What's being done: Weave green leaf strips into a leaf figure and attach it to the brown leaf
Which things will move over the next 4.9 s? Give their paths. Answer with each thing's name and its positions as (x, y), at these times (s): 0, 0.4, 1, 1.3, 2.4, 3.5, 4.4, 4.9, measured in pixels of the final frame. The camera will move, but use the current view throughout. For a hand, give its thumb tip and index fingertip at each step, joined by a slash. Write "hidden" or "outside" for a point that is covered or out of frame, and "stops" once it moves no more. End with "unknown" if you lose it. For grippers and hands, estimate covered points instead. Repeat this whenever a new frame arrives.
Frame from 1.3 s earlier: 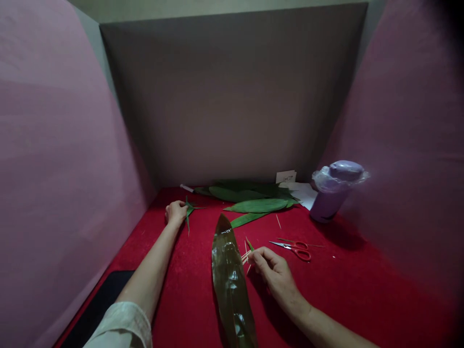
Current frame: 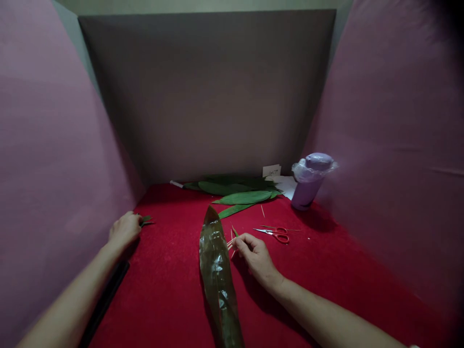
bunch of green leaves: (233, 187) (233, 187) (233, 187) (233, 187) (242, 182) hidden (238, 183) (239, 188)

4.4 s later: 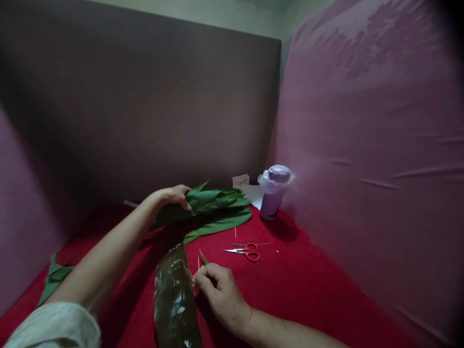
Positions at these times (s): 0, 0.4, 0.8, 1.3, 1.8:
bunch of green leaves: (203, 204) (206, 207) (204, 213) (218, 220) (194, 177)
left hand: (191, 208)/(195, 199) (195, 200)/(193, 199) (205, 212)/(207, 207) (222, 216)/(219, 215) (197, 181)/(192, 179)

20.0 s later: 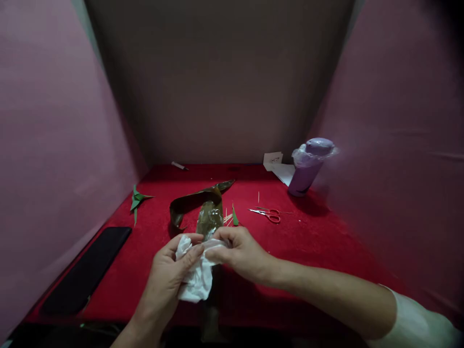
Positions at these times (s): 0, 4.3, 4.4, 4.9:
flat glossy brown leaf: (210, 222) (210, 222) (210, 222) (187, 246)
white tissue: (197, 266) (242, 201) (241, 195) (206, 216)
left hand: (204, 249)/(200, 240) (191, 304)/(202, 275) (210, 280)/(218, 252) (191, 282)/(198, 270)
right hand: (207, 254)/(209, 252) (244, 205)/(237, 195) (246, 201)/(241, 186) (221, 219)/(209, 210)

